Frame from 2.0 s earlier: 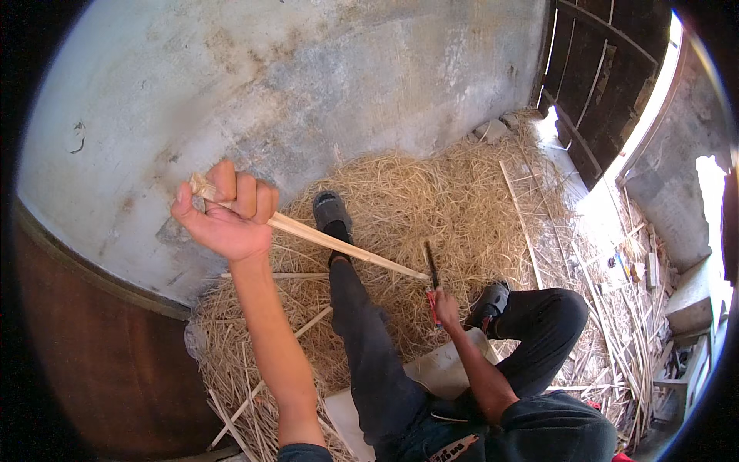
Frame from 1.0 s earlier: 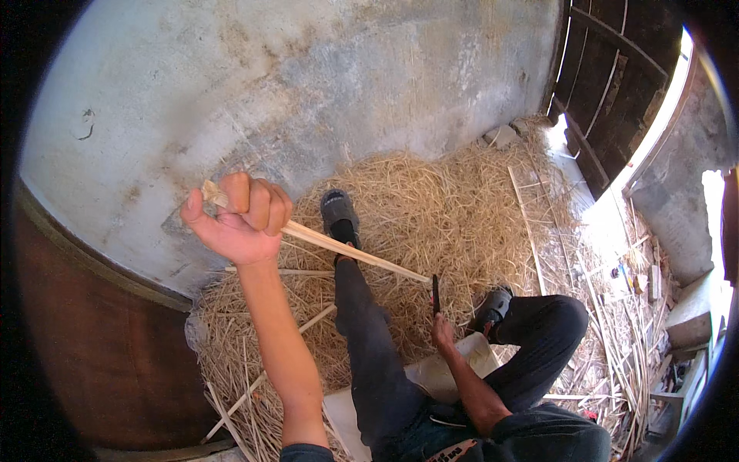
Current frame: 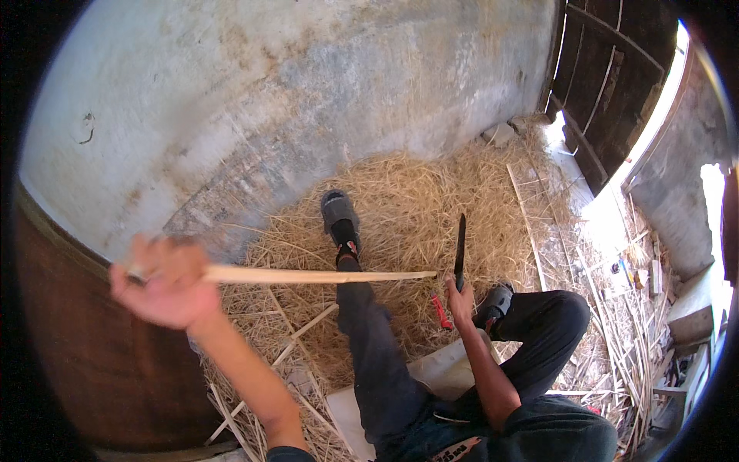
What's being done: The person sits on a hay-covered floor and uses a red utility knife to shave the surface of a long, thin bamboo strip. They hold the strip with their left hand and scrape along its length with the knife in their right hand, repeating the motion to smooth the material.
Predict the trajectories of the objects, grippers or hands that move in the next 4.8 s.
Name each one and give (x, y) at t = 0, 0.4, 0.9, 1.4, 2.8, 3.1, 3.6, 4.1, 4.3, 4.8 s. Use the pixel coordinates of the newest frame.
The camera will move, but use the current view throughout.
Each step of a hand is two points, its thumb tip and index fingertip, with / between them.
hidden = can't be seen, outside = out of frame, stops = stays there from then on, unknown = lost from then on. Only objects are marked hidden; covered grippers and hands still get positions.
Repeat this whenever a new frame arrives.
long thin bamboo strip: (303, 277) (321, 341) (380, 313) (430, 290) (369, 304) (375, 306) (378, 307) (367, 306) (368, 306) (382, 302)
large black knife: (460, 254) (477, 212) (520, 202) (549, 206) (408, 302) stops
red utility knife: (441, 312) (441, 312) (441, 312) (441, 312) (436, 310) (437, 308) (439, 293) (446, 242) (471, 237) (505, 174)
left hand: (115, 257)/(135, 263) (129, 438)/(117, 425) (202, 436)/(209, 435) (255, 383)/(260, 384) (361, 335)/(373, 333) (367, 338)/(381, 335) (371, 336)/(383, 335) (360, 340)/(372, 336) (360, 339)/(372, 333) (374, 337)/(385, 332)
right hand: (448, 277)/(447, 287) (451, 237)/(454, 247) (491, 220)/(492, 233) (518, 223)/(526, 231) (431, 315)/(440, 314) (434, 322)/(437, 321) (438, 299)/(443, 297) (446, 256)/(445, 252) (470, 232)/(452, 247) (476, 190)/(481, 187)

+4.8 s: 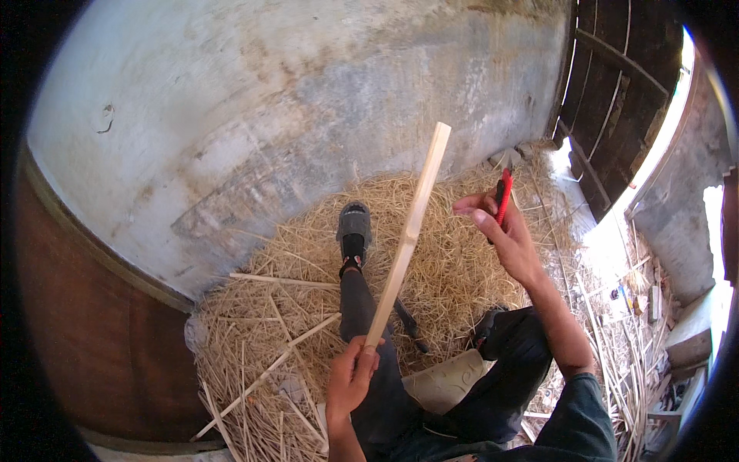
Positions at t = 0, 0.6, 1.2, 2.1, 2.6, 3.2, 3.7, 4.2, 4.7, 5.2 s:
long thin bamboo strip: (381, 314) (424, 297) (424, 292) (407, 318) (402, 339) (408, 332) (417, 360) (407, 341) (410, 345) (411, 350)
red utility knife: (502, 199) (502, 222) (491, 277) (452, 289) (477, 267) (445, 316) (518, 235) (450, 320) (461, 295) (458, 315)
left hand: (371, 346)/(382, 343) (397, 316)/(427, 316) (421, 302)/(411, 304) (410, 331)/(400, 336) (397, 349)/(398, 361) (406, 343)/(404, 359) (413, 368)/(408, 380) (401, 353)/(402, 365) (405, 356)/(403, 369) (404, 359)/(406, 378)
right hand: (475, 213)/(482, 211) (458, 242)/(491, 230) (491, 285)/(478, 257) (451, 298)/(454, 273) (476, 273)/(476, 256) (440, 325)/(440, 303) (513, 232)/(513, 224) (442, 328)/(446, 309) (457, 299)/(458, 282) (451, 324)/(453, 309)

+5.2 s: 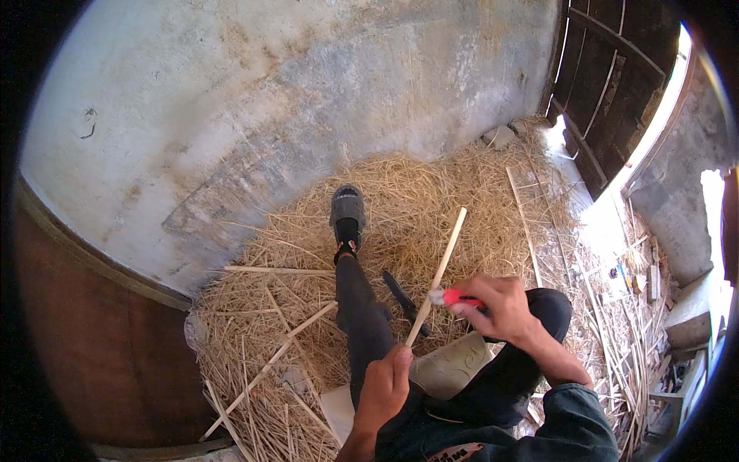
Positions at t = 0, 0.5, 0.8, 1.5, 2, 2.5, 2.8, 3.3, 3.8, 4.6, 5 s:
long thin bamboo strip: (411, 337) (413, 334) (412, 340) (408, 331) (411, 344) (408, 353) (400, 341) (401, 332) (405, 331) (413, 322) (408, 337)
red utility knife: (457, 298) (450, 303) (482, 234) (436, 305) (471, 254) (520, 202) (469, 251) (471, 264) (467, 276) (453, 287) (495, 246)
left hand: (404, 348)/(407, 367) (411, 346)/(406, 356) (406, 355)/(403, 362) (403, 343)/(409, 361) (404, 357)/(408, 373) (397, 363)/(400, 391) (392, 342)/(410, 366) (394, 333)/(414, 344) (397, 333)/(415, 351) (412, 330)/(415, 342) (404, 348)/(408, 366)
right hand: (451, 310)/(453, 294) (444, 315)/(444, 297) (478, 238)/(481, 225) (432, 319)/(432, 297) (461, 262)/(466, 246) (508, 199)/(514, 195) (472, 258)/(474, 250) (477, 270)/(474, 251) (457, 289)/(458, 267) (449, 296)/(450, 279) (484, 252)/(487, 241)

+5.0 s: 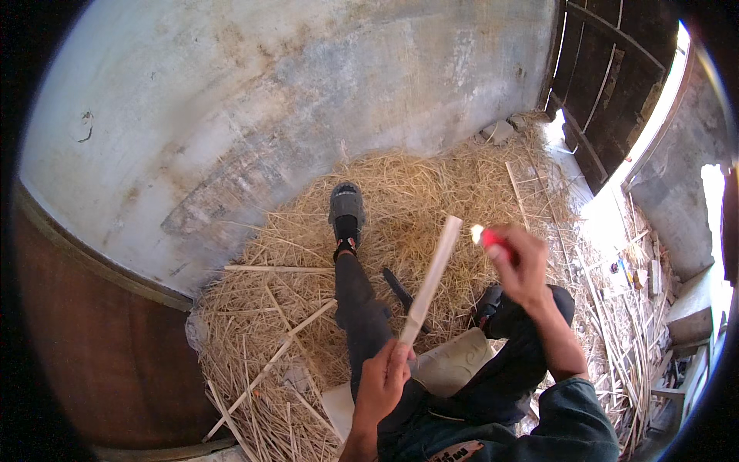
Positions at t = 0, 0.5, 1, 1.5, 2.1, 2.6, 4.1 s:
long thin bamboo strip: (408, 335) (405, 323) (404, 327) (407, 359) (400, 330) (404, 337) (408, 336)
red utility knife: (494, 241) (438, 296) (449, 282) (541, 189) (440, 310) (449, 301) (446, 305)
left hand: (403, 346)/(408, 364) (402, 332)/(407, 349) (400, 336)/(405, 354) (392, 367)/(394, 387) (394, 338)/(401, 363) (397, 348)/(402, 374) (399, 345)/(406, 364)
right hand: (484, 248)/(487, 237) (434, 311)/(435, 291) (451, 282)/(454, 265) (526, 191)/(528, 187) (435, 323)/(438, 300) (448, 301)/(454, 282) (439, 317)/(444, 296)

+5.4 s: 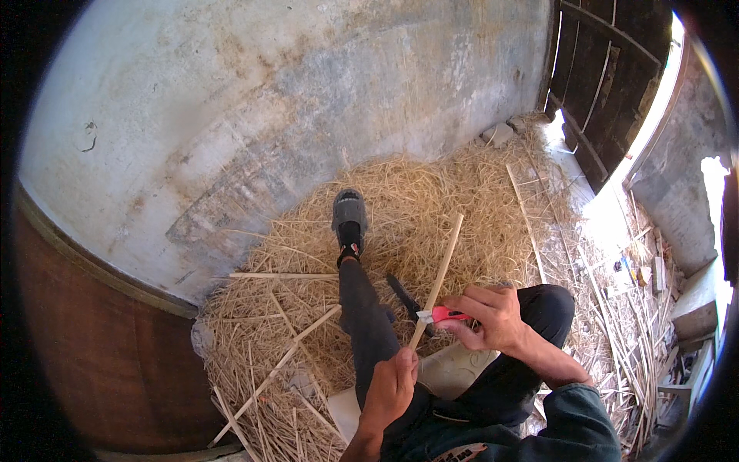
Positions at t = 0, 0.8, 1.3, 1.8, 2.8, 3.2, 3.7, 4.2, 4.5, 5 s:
long thin bamboo strip: (415, 340) (410, 340) (413, 352) (405, 347) (408, 354) (419, 338) (422, 353) (401, 338) (430, 340) (435, 327)
red utility knife: (446, 315) (445, 309) (486, 258) (477, 286) (518, 219) (459, 304) (503, 234) (504, 248) (498, 250) (498, 253)
left hand: (406, 348)/(410, 370) (401, 349)/(404, 369) (405, 365)/(407, 385) (401, 357)/(402, 369) (404, 365)/(406, 379) (416, 346)/(417, 360) (420, 369)/(419, 377) (404, 344)/(405, 357) (428, 351)/(429, 363) (440, 325)/(451, 319)
right hand: (441, 326)/(443, 305) (439, 319)/(440, 303) (480, 259)/(482, 248) (469, 293)/(471, 278) (516, 224)/(515, 221) (449, 315)/(452, 300) (495, 247)/(497, 233) (487, 256)/(481, 244) (471, 263)/(469, 252) (471, 265)/(474, 265)

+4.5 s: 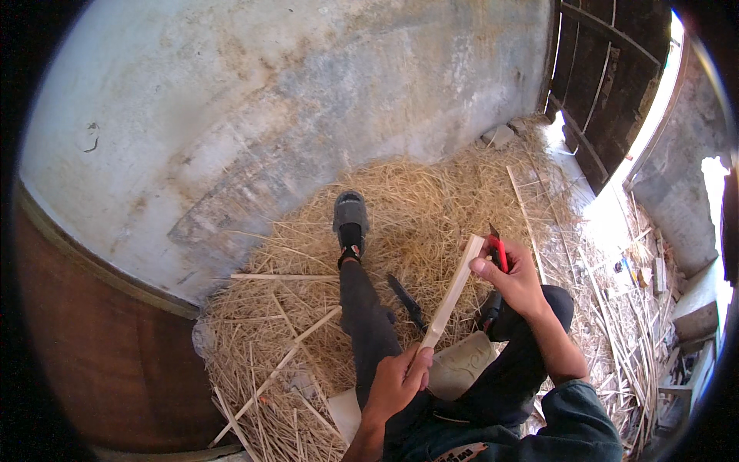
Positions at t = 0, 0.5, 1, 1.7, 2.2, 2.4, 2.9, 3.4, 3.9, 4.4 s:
red utility knife: (498, 251) (498, 254) (509, 249) (455, 313) (456, 308) (487, 267) (463, 308) (460, 303) (462, 308) (457, 317)
left hand: (428, 351)/(429, 363) (441, 325)/(451, 320) (436, 341)/(446, 350) (432, 336)/(426, 336) (430, 338)/(426, 340) (429, 350)/(426, 342) (426, 348)/(422, 344) (428, 345)/(419, 345) (421, 349)/(418, 345) (417, 343)/(428, 338)
right hand: (471, 264)/(469, 253) (471, 265)/(474, 266) (489, 259)/(485, 257) (454, 325)/(454, 301) (453, 319)/(454, 298) (482, 273)/(484, 258) (460, 314)/(460, 295) (462, 303)/(461, 286) (459, 315)/(459, 299) (450, 328)/(452, 308)

